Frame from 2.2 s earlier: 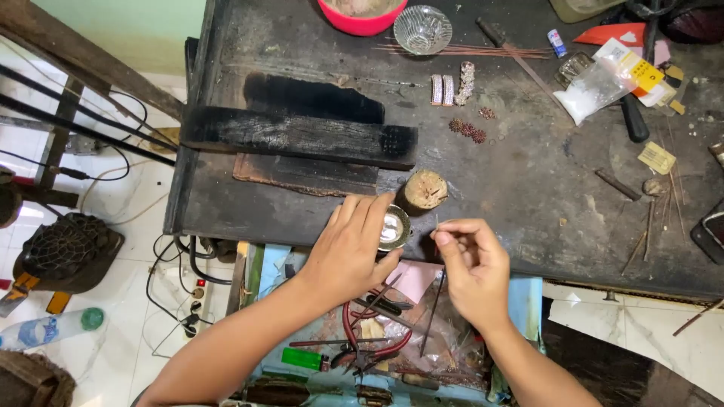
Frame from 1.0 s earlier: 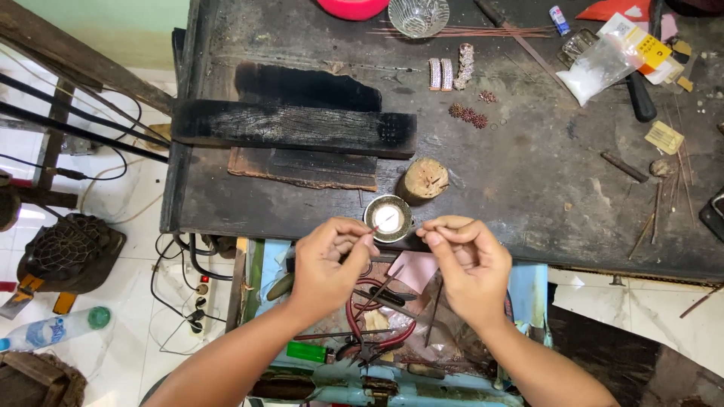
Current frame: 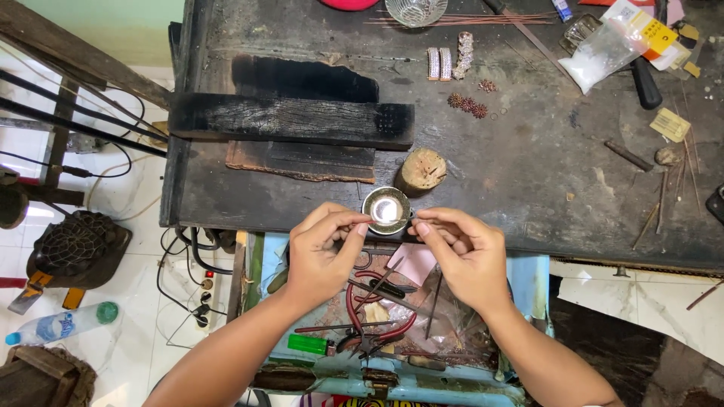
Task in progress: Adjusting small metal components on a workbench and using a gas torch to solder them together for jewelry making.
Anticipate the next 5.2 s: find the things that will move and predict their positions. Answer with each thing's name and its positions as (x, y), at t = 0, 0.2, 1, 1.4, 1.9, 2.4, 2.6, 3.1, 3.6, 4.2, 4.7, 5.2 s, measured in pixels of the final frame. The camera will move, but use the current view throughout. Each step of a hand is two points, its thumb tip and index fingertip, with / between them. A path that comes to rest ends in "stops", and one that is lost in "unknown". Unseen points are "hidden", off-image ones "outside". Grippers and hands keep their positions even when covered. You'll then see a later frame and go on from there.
thin red-handled applicator: (378, 223) (381, 227) (378, 213) (378, 212) (378, 214) (375, 212) (374, 212) (369, 228) (379, 242) stops
small copper ring: (414, 220) (412, 225) (419, 215) (418, 215) (418, 217) (417, 219) (417, 222) (415, 236) (414, 241) stops
left hand: (360, 224)/(369, 218) (366, 229)/(372, 222) (362, 214)/(365, 214) (363, 215)/(366, 215) (366, 214)/(369, 214) (361, 212)/(365, 213) (359, 210)/(362, 211) (354, 228)/(357, 228) (360, 244)/(364, 243) (365, 246)/(367, 244) stops
right hand: (420, 226)/(419, 212) (415, 231)/(416, 215) (431, 221)/(433, 200) (428, 224)/(431, 203) (428, 225)/(431, 203) (427, 227)/(427, 206) (423, 230)/(428, 210) (423, 238)/(424, 222) (420, 244)/(421, 231) (417, 250)/(427, 236) stops

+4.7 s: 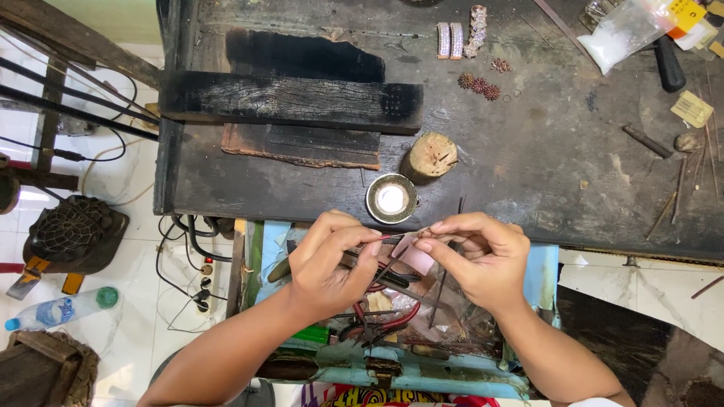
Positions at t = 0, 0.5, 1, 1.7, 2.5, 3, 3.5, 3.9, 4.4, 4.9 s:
thin red-handled applicator: (391, 235) (391, 235) (391, 235) (391, 234) (384, 228) (362, 198) (363, 194) (361, 193) (362, 196) (369, 196)
small copper ring: (420, 234) (419, 234) (420, 234) (420, 232) (420, 231) (453, 175) (368, 96) (356, 99) stops
left hand: (375, 238)/(377, 239) (374, 238)/(378, 239) (375, 238)/(377, 239) (377, 237)/(381, 237) (366, 228)/(368, 229) (345, 197)/(348, 198) (347, 196)/(350, 196) (347, 195)/(351, 195) (348, 196)/(352, 196) (353, 197)/(356, 199)
right hand: (424, 243)/(438, 230) (423, 243)/(436, 231) (425, 242)/(438, 231) (421, 240)/(435, 231) (426, 236)/(434, 226) (462, 177)/(465, 163) (369, 95)/(365, 87) (353, 99)/(350, 94) (413, 44)/(405, 32) (523, 101)/(520, 86)

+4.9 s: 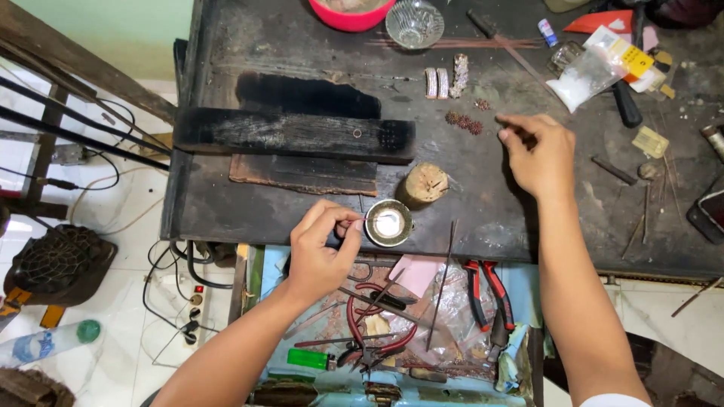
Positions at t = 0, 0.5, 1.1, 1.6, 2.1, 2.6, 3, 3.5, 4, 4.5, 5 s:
thin red-handled applicator: (371, 219) (381, 225) (385, 227) (382, 226) (387, 226) (387, 228) (384, 228) (380, 240) (389, 245) stops
small copper ring: hidden (488, 175) (423, 242) (442, 230) (461, 219) (482, 206) (434, 228) (422, 237) (416, 244) stops
left hand: (356, 220)/(359, 221) (366, 226)/(369, 227) (373, 228)/(374, 230) (369, 229)/(372, 230) (372, 228)/(375, 228) (371, 227)/(375, 229) (367, 224)/(371, 228) (368, 239)/(371, 241) (373, 244)/(376, 244) stops
right hand: (504, 135)/(501, 122) (500, 166)/(503, 153) (429, 247)/(433, 224) (690, 174)/(697, 165) (704, 182)/(707, 170) (489, 205)/(486, 202) (441, 232)/(436, 219) (429, 242)/(429, 229) (424, 248)/(425, 236) stops

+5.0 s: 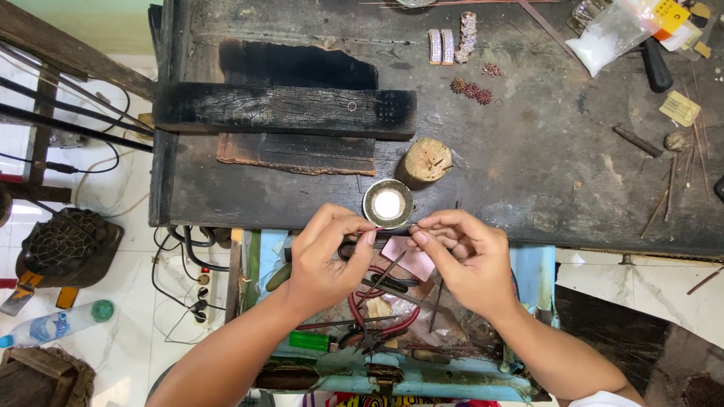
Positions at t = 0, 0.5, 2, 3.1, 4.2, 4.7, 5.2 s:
thin red-handled applicator: (385, 230) (384, 228) (367, 204) (362, 204) (367, 206) (368, 206) (375, 209)
small copper ring: (412, 228) (411, 228) (421, 217) (327, 105) stops
small copper ring: hidden hidden hidden hidden hidden (500, 102) (437, 212)
left hand: (369, 228)/(371, 228) (369, 229)/(371, 227) (350, 205)/(353, 208) (350, 210)/(354, 206) (352, 209)/(357, 208) (354, 208)/(357, 208) (360, 210)/(363, 212)
right hand: (421, 234)/(422, 224) (421, 233)/(422, 221) (432, 220)/(432, 212) (335, 91)/(329, 106) (534, 117)/(529, 111) (508, 106)/(510, 96) (443, 215)/(443, 199)

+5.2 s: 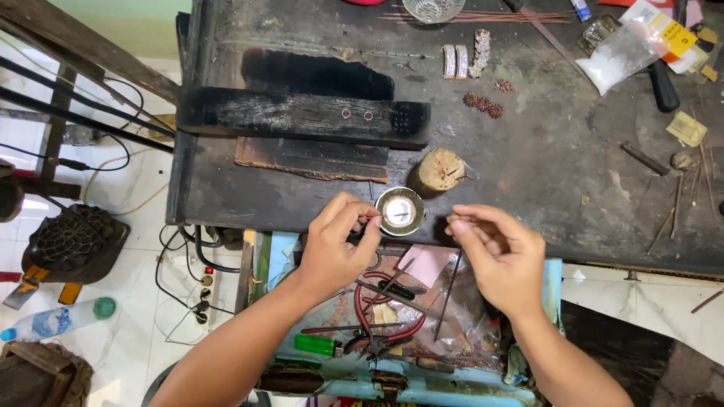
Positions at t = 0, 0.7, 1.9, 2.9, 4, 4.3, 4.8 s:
thin red-handled applicator: (389, 216) (393, 216) (402, 237) stops
small copper ring: (450, 220) (438, 229) (434, 240) stops
left hand: (374, 216)/(377, 218) (380, 218)/(382, 218) (388, 237)/(392, 236) stops
right hand: (456, 224)/(456, 209) (446, 233)/(450, 209) (441, 245)/(447, 232) (439, 246)/(444, 235) stops

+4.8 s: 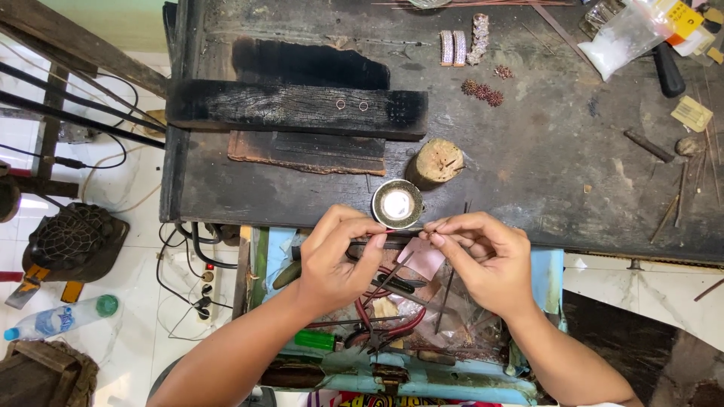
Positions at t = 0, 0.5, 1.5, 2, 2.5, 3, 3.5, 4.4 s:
thin red-handled applicator: (395, 232) (399, 237) (407, 239) (391, 228) (380, 210) (373, 212) (375, 212) (380, 214)
small copper ring: (428, 232) (430, 230) (430, 230) (432, 228) (465, 155) (378, 102) (373, 104) (379, 107)
left hand: (381, 231)/(383, 230) (382, 240)/(386, 240) (390, 247)/(394, 247) (374, 229)/(378, 232) (369, 214)/(373, 210) (369, 209)/(366, 195) (368, 210)/(365, 196) (373, 216)/(367, 195)
right hand: (437, 238)/(442, 233) (439, 236)/(442, 226) (438, 237)/(442, 227) (440, 234)/(444, 224) (469, 156)/(471, 149) (379, 99)/(376, 92) (374, 104)/(373, 99) (447, 294)/(451, 279)

